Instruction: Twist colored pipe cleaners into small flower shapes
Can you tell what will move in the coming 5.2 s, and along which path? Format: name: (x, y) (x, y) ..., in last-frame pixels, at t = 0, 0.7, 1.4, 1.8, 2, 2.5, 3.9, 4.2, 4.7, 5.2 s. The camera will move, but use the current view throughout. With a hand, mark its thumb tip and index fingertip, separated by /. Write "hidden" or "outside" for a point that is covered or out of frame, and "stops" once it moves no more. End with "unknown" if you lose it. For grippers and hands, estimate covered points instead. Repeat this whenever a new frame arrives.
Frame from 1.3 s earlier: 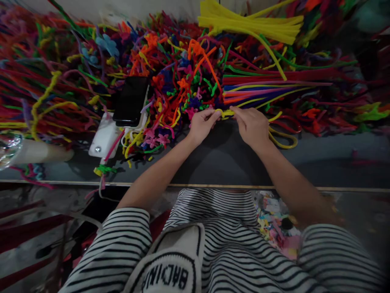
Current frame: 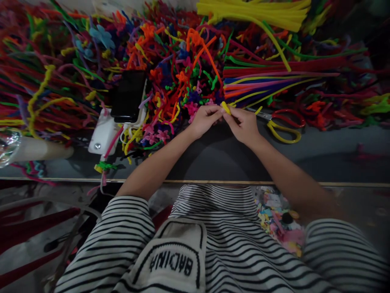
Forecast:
yellow pipe cleaner: (226, 108) (227, 110) (225, 109) (225, 108) (226, 109) (226, 116) (232, 118) (227, 115) (228, 122) (231, 117)
left hand: (228, 110)/(225, 118) (230, 112)/(224, 113) (228, 106)/(221, 112) (229, 110)/(223, 113) (230, 111)/(224, 112) (224, 114)/(228, 111) (224, 113)/(221, 119) (228, 107)/(224, 116) (221, 121)/(225, 117) (228, 114)/(223, 118)
right hand: (224, 115)/(216, 110) (223, 115)/(228, 124) (225, 111)/(227, 125) (224, 111)/(226, 120) (225, 112)/(225, 118) (223, 114)/(227, 120) (224, 121)/(226, 124) (223, 117)/(226, 120) (223, 124)/(227, 124) (222, 123)/(227, 124)

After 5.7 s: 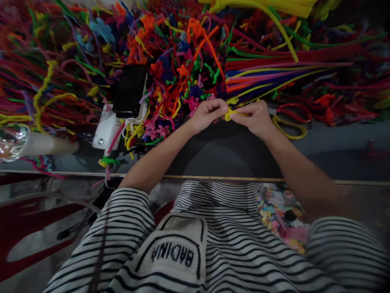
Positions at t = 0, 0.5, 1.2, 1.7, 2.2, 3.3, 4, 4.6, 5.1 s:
yellow pipe cleaner: (229, 115) (228, 110) (224, 106) (225, 102) (235, 135) (231, 110) (228, 105) (226, 115) (228, 123)
left hand: (230, 107)/(225, 114) (228, 101)/(227, 111) (224, 109)/(227, 105) (224, 100)/(224, 102) (235, 140)/(240, 137) (235, 116)/(230, 116) (231, 106)/(224, 108) (223, 108)/(230, 107) (221, 116)/(228, 113)
right hand: (225, 117)/(228, 116) (225, 114)/(229, 116) (226, 110)/(221, 115) (233, 105)/(225, 103) (249, 96)/(241, 101) (231, 107)/(224, 107) (226, 110)/(225, 114) (222, 117)/(228, 120) (223, 124)/(230, 123)

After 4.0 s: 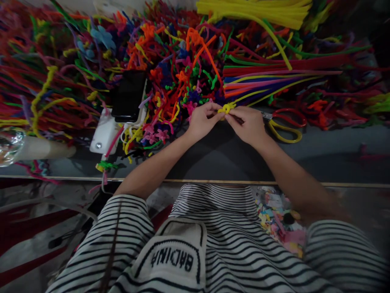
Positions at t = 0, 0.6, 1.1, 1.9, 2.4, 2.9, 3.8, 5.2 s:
yellow pipe cleaner: (226, 110) (224, 120) (226, 128) (230, 119) (228, 118) (227, 118) (224, 111) (228, 113)
left hand: (229, 111)/(222, 112) (221, 113)/(229, 112) (219, 120)/(227, 118) (225, 115)/(221, 125) (223, 116)/(223, 115) (230, 111)/(223, 119) (226, 106)/(221, 113) (228, 111)/(217, 115)
right hand: (225, 115)/(223, 119) (221, 121)/(226, 124) (222, 128)/(228, 128) (228, 120)/(227, 119) (228, 118)/(228, 119) (227, 117)/(227, 119) (224, 111)/(224, 116) (229, 112)/(219, 110)

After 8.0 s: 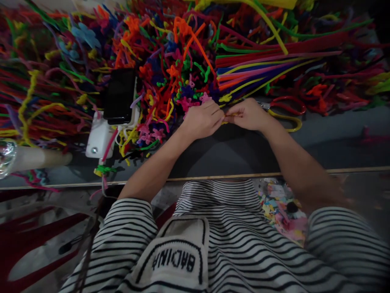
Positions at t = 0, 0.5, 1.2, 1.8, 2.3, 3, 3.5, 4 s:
yellow pipe cleaner: (225, 121) (224, 117) (222, 108) (230, 117) (228, 111) (221, 103) (227, 104) (228, 113)
left hand: (225, 118)/(219, 121) (227, 109)/(220, 116) (224, 99)/(220, 107) (232, 122)/(227, 116) (230, 114)/(217, 108) (221, 104)/(212, 99) (217, 100)/(221, 96) (220, 119)/(222, 115)
right hand: (219, 120)/(227, 122) (222, 118)/(229, 124) (237, 99)/(228, 96) (233, 95)/(229, 99) (224, 107)/(220, 110) (220, 113)/(217, 115) (223, 101)/(227, 111) (222, 116)/(227, 118)

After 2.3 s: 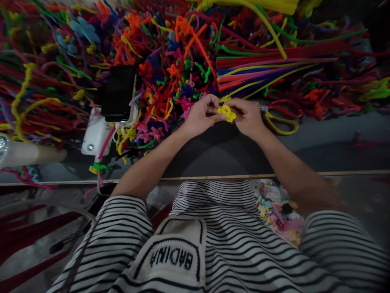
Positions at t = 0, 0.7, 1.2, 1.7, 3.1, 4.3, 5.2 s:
yellow pipe cleaner: (227, 112) (220, 104) (226, 105) (227, 114) (228, 108) (226, 111) (220, 111)
left hand: (229, 115)/(216, 108) (221, 105)/(212, 99) (217, 101)/(220, 97) (219, 119)/(221, 116) (221, 107)/(222, 106) (226, 111)/(218, 115) (225, 107)/(218, 110)
right hand: (223, 107)/(219, 111) (219, 114)/(216, 116) (223, 102)/(226, 111) (221, 117)/(226, 119) (225, 112)/(232, 114) (222, 112)/(236, 116) (215, 113)/(228, 118)

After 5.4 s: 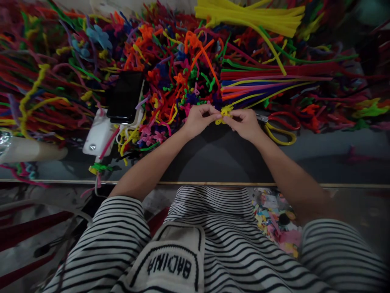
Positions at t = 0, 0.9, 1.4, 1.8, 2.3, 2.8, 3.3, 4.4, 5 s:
left hand: (226, 115)/(217, 118) (228, 118)/(221, 119) (226, 116)/(223, 116) (227, 111)/(224, 117) (226, 114)/(226, 117) (227, 115)/(225, 121) (230, 113)/(225, 121) (228, 107)/(223, 117) (227, 111)/(221, 121)
right hand: (220, 118)/(228, 127) (226, 114)/(227, 117) (222, 118)/(224, 120) (224, 115)/(222, 108) (222, 116)/(223, 114) (222, 116)/(223, 118) (223, 116)/(224, 120) (223, 113)/(224, 112) (221, 114)/(224, 117)

